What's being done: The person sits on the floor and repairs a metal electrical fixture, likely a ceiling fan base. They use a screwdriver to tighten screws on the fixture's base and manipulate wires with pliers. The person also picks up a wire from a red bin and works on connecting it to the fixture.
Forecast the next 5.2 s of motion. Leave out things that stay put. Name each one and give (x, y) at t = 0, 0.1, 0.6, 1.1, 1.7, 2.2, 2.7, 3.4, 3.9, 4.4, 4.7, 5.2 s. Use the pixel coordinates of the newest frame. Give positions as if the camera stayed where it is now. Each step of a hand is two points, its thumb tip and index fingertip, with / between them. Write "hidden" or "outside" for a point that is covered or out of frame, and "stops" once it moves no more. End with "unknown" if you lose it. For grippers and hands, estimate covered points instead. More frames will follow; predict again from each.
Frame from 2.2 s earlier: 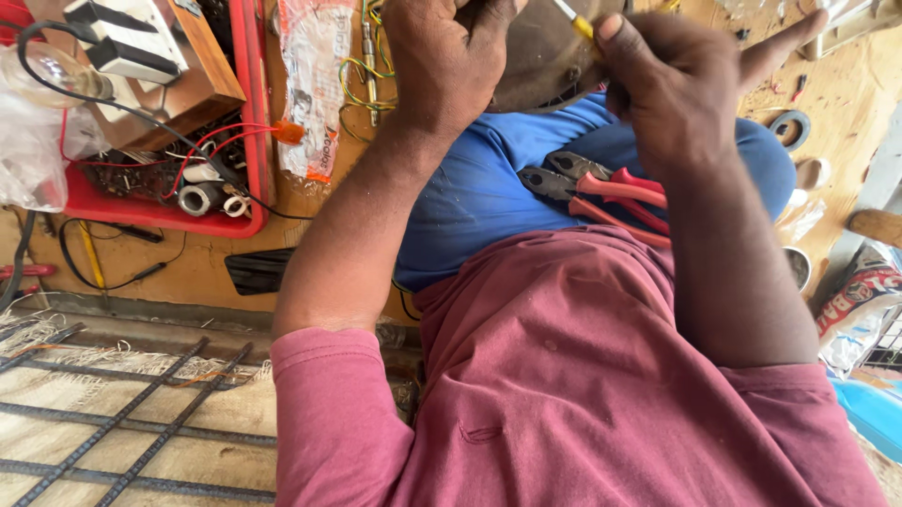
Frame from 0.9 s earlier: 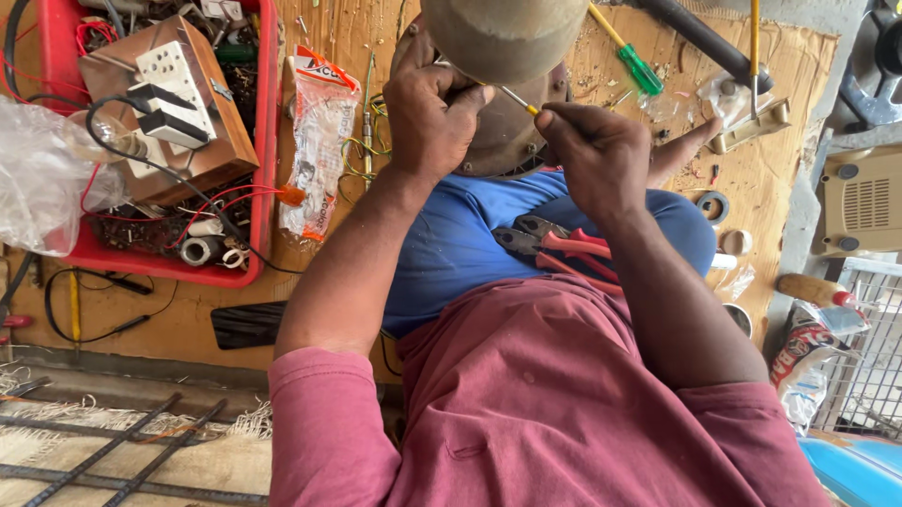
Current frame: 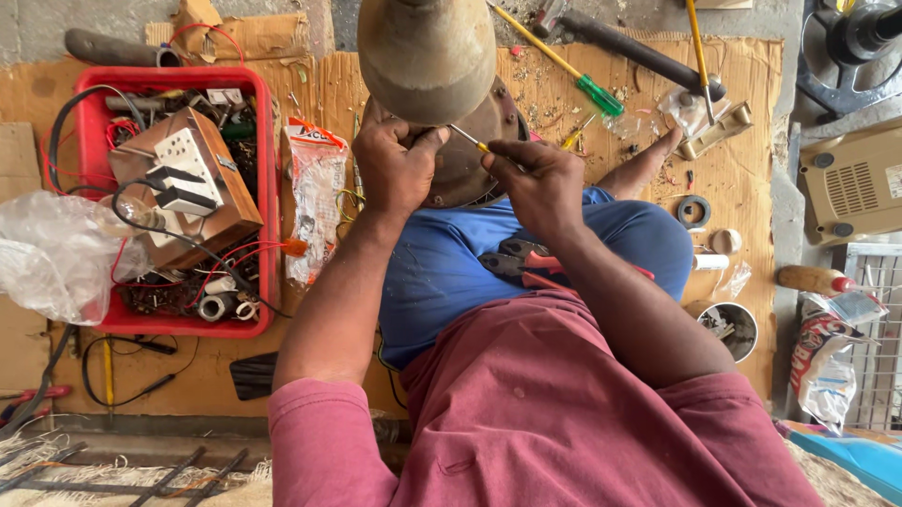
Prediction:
small yellow screwdriver: (482, 148) (480, 148) (479, 151) (481, 152) (482, 163) (562, 157) (583, 123) (485, 91) outside (612, 101) (527, 117) (527, 117)
cone-shaped metal fan cover: (427, 59) (427, 60) (427, 58) (427, 71) (421, 87) (419, 82) (423, 85) (448, 112) (451, 88) stops
wooden switch and socket box: (183, 186) (183, 186) (183, 186) (183, 186) (183, 186) (183, 186) (183, 186) (183, 186) (183, 186) (183, 186) (183, 186) (172, 164)
left hand: (443, 131)/(435, 124) (442, 133)/(435, 129) (442, 131)/(436, 128) (442, 135)/(435, 136) (440, 136)/(426, 120) (413, 127)/(387, 94) (452, 148)/(371, 51) (477, 135)/(418, 54) outside (309, 124)/(316, 124) (368, 184)/(358, 183) (222, 180)/(239, 185)
right hand: (488, 158)/(488, 144) (490, 155)/(488, 145) (483, 162)/(485, 146) (489, 160)/(489, 149) (491, 157)/(481, 160) (549, 139)/(545, 130) (531, 114)/(542, 112) (452, 132)/(456, 71) outside (596, 96)/(616, 95) (555, 144)/(568, 129) (596, 156)/(594, 149)

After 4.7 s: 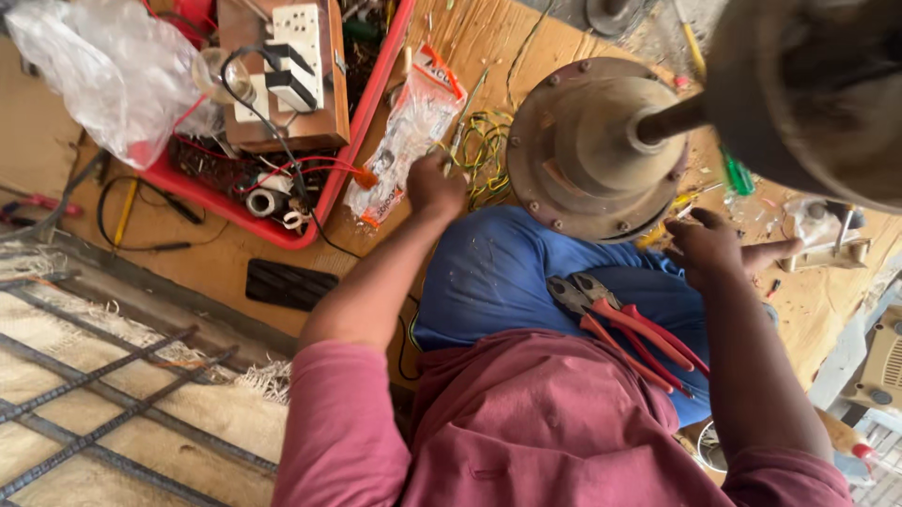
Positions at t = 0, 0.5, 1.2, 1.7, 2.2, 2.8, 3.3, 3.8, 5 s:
wooden switch and socket box: (285, 70) (284, 55) (270, 41) (263, 31) (260, 28) (265, 137) (238, 169) stops
twisted yellow-green wire: (486, 152) (486, 152) (486, 152) (486, 152) (486, 152) (486, 152) (486, 152) (470, 155) (397, 182)
left hand: (460, 158)/(451, 152) (322, 90)/(334, 100) (328, 77)/(336, 79) (322, 69)/(317, 66) (320, 40)/(313, 50) (227, 195)/(237, 202) (456, 168)/(440, 155) (461, 164)/(460, 155) (491, 265)/(491, 203)
right hand: (663, 209)/(679, 196) (693, 236)/(691, 226) (696, 218)/(692, 218) (688, 212)/(685, 215) (682, 209)/(678, 213) (690, 217)/(690, 219) (684, 221)/(685, 222) (692, 241)/(681, 237) (514, 269)/(494, 248)

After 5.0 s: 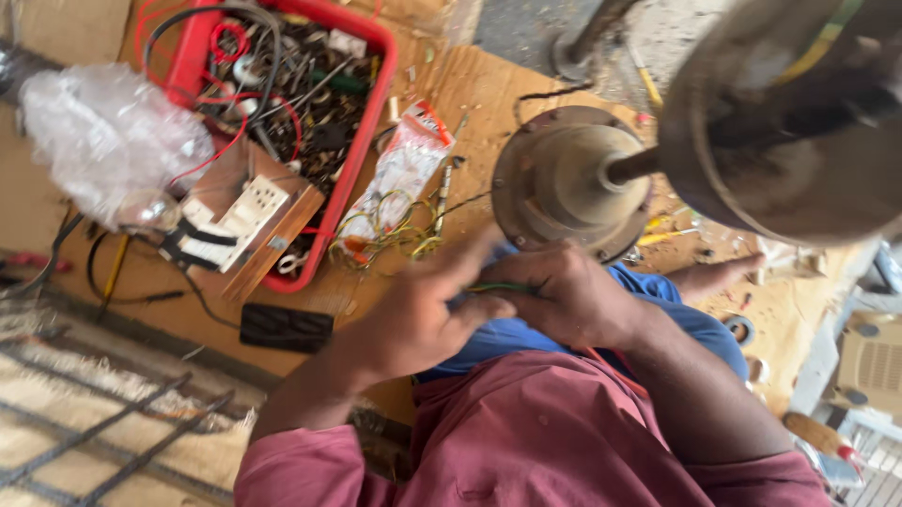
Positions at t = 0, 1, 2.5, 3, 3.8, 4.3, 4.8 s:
twisted yellow-green wire: (395, 232) (417, 276) (433, 283) (436, 282) (426, 278) stops
left hand: (487, 305)/(483, 247) (576, 307)/(592, 298) (613, 352)/(621, 348) (604, 345)/(608, 345) (577, 328)/(572, 312) (580, 325)/(575, 310) (588, 339)/(582, 331)
right hand: (508, 306)/(488, 288) (663, 280)/(641, 276) (630, 309)/(627, 316) (619, 324)/(612, 319) (593, 338)/(584, 318) (597, 340)/(593, 320) (609, 332)/(601, 325)

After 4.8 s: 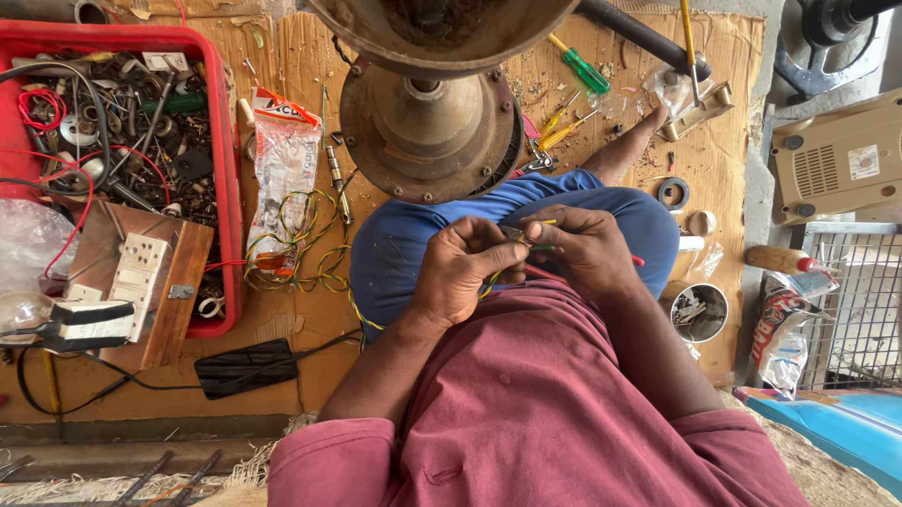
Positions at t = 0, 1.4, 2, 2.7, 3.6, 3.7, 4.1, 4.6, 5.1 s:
red-handled wire stripper: (536, 149) hidden (581, 148) (663, 222) (599, 197) (577, 197) (565, 201) stops
left hand: (514, 245)/(506, 240) (448, 246)/(453, 246) (440, 243)/(447, 232) (512, 211)/(514, 196) (535, 204)/(542, 191) (535, 204)/(544, 189) (538, 201)/(549, 183) (539, 201)/(547, 182) (543, 204)/(554, 191)
right hand: (537, 231)/(529, 228) (498, 123)/(499, 109) (599, 151)/(624, 104) (686, 253)/(693, 236) (585, 230)/(604, 170) (564, 226)/(583, 163) (560, 229)/(575, 156) stops

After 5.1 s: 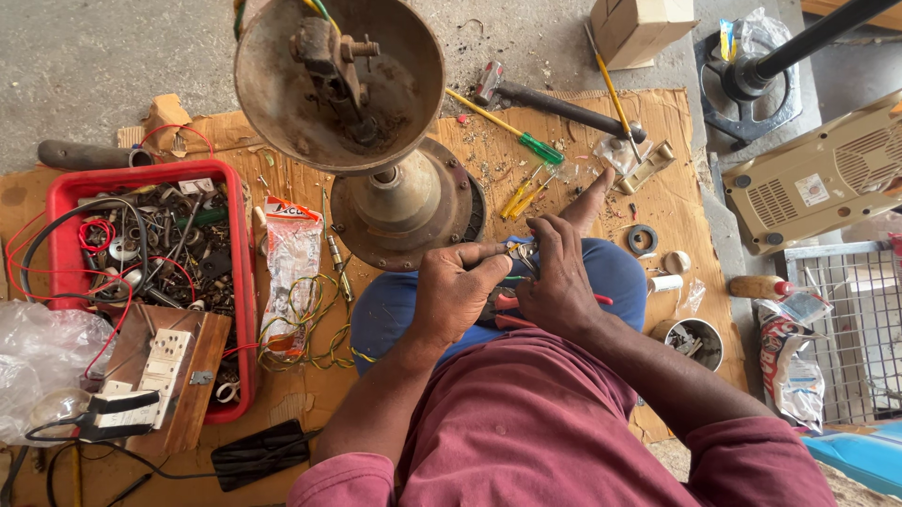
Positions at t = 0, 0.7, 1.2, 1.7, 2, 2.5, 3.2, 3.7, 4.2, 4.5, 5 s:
red-handled wire stripper: (523, 258) (523, 265) (518, 263) (542, 206) (519, 268) (521, 263) (526, 254) (526, 255) (525, 250) (536, 239) (549, 244)
left hand: (505, 259)/(514, 247) (508, 263)/(515, 261) (499, 260)/(503, 249) (520, 214)/(517, 217) (491, 260)/(495, 261) (492, 262)/(493, 249) (505, 256)/(507, 244) (509, 255)/(508, 252) (530, 261)/(501, 249) (536, 239)/(512, 236) (538, 224)/(535, 216)
right hand: (529, 281)/(534, 219) (518, 281)/(534, 237) (531, 279)/(535, 237) (549, 234)/(548, 210) (517, 322)/(500, 290) (522, 295)/(506, 251) (540, 272)/(528, 225) (533, 262)/(528, 231) (523, 268)/(523, 234) (527, 249)/(527, 240) (530, 264)/(525, 243)

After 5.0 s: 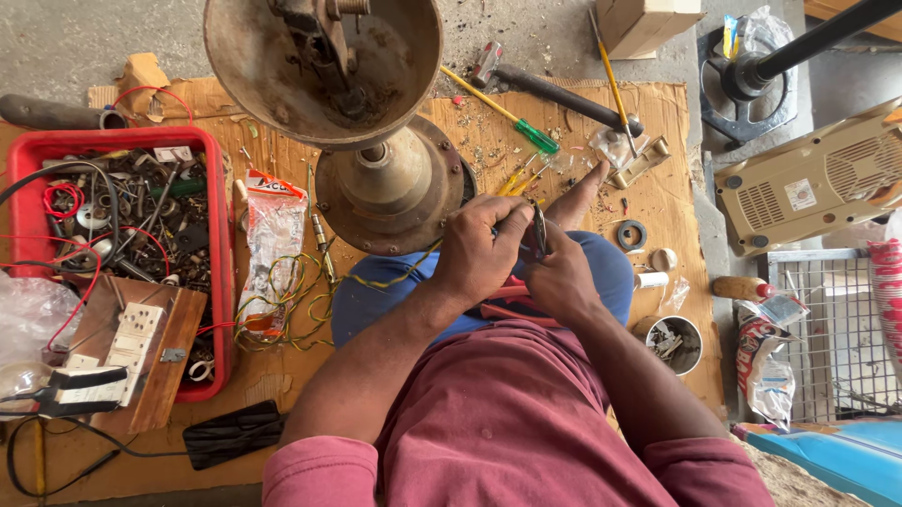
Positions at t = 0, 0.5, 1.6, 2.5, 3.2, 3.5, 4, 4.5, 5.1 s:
twisted yellow-green wire: (293, 301) (293, 301) (294, 302) (292, 300) (291, 300) (295, 299) (342, 286) (349, 280) (297, 301)
red-handled wire stripper: (538, 235) (538, 236) (532, 247) (592, 210) (586, 273) (558, 263) stops
left hand: (530, 213)/(527, 206) (528, 218)/(526, 212) (519, 224)/(522, 212) (530, 233)/(498, 219) (506, 213)/(519, 213) (510, 225)/(522, 227) (484, 218)/(489, 209) (502, 226)/(501, 218) (520, 219)/(512, 209)
right hand: (518, 254)/(515, 233) (524, 254)/(534, 210) (505, 285)/(495, 260) (564, 243)/(564, 206) (604, 286)/(609, 290) (594, 248)/(605, 203) (538, 229)/(535, 225) (524, 219)/(534, 233) (576, 194)/(552, 187)

